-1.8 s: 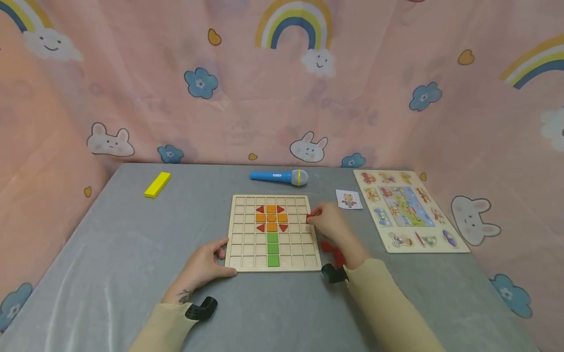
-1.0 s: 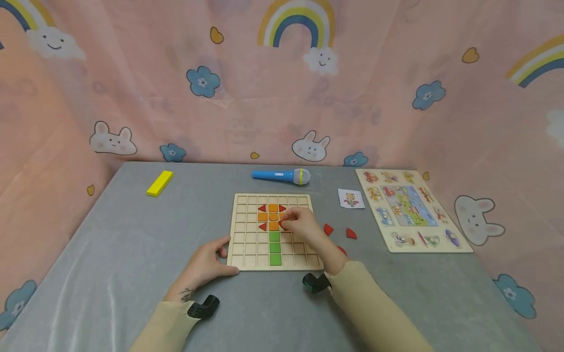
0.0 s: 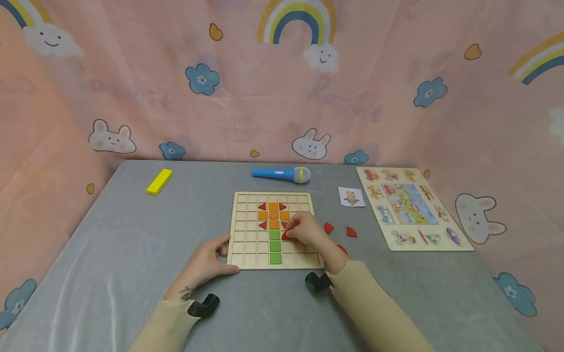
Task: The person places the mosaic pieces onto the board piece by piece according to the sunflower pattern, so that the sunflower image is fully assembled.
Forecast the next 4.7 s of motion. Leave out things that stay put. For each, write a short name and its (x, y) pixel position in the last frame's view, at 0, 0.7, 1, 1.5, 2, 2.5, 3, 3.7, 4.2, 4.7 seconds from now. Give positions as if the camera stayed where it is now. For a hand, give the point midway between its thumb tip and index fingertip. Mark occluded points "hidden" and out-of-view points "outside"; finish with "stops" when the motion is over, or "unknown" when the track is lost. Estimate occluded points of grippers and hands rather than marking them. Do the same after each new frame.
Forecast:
red quarter-circle mosaic piece: (351, 232) (349, 232) (349, 232) (343, 222) (302, 233) (295, 235) stops
red quarter-circle mosaic piece: (329, 228) (329, 228) (329, 228) (329, 228) (329, 228) (329, 228) (328, 227) (327, 226) (296, 229) (287, 243)
right hand: (294, 232) (324, 216) (360, 229) (350, 228) (310, 231) (302, 233) (325, 215) (333, 228) (306, 226) (295, 239)

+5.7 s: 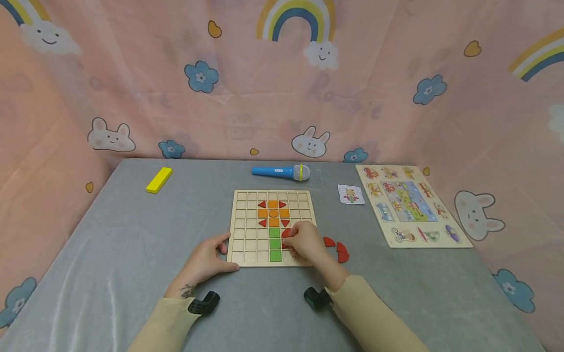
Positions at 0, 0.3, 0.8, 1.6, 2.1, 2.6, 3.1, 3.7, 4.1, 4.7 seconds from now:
red quarter-circle mosaic piece: (330, 242) (330, 242) (330, 242) (327, 241) (293, 220) (261, 231) stops
red quarter-circle mosaic piece: (341, 248) (341, 248) (341, 248) (341, 248) (341, 248) (341, 248) (341, 248) (341, 248) (338, 249) (263, 222)
right hand: (293, 241) (293, 242) (293, 242) (333, 243) (300, 221) (269, 228) (272, 228) (342, 233) (345, 248) (273, 224)

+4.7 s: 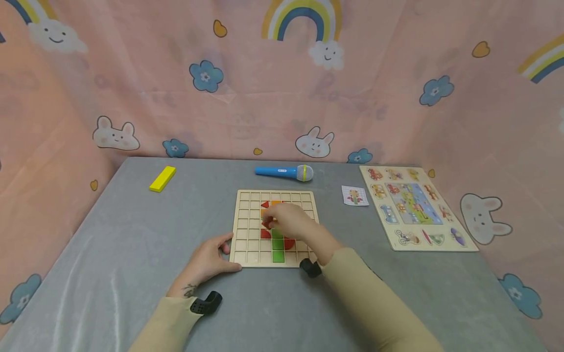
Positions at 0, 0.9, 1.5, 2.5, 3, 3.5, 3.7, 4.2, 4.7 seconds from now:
red quarter-circle mosaic piece: (266, 222) (252, 234) stops
red quarter-circle mosaic piece: (347, 259) (347, 259) (347, 259) (345, 258) (338, 245) (270, 235) (265, 242) stops
right hand: (276, 225) (260, 236) (276, 232) (351, 259) (344, 247) (280, 238) (276, 242) stops

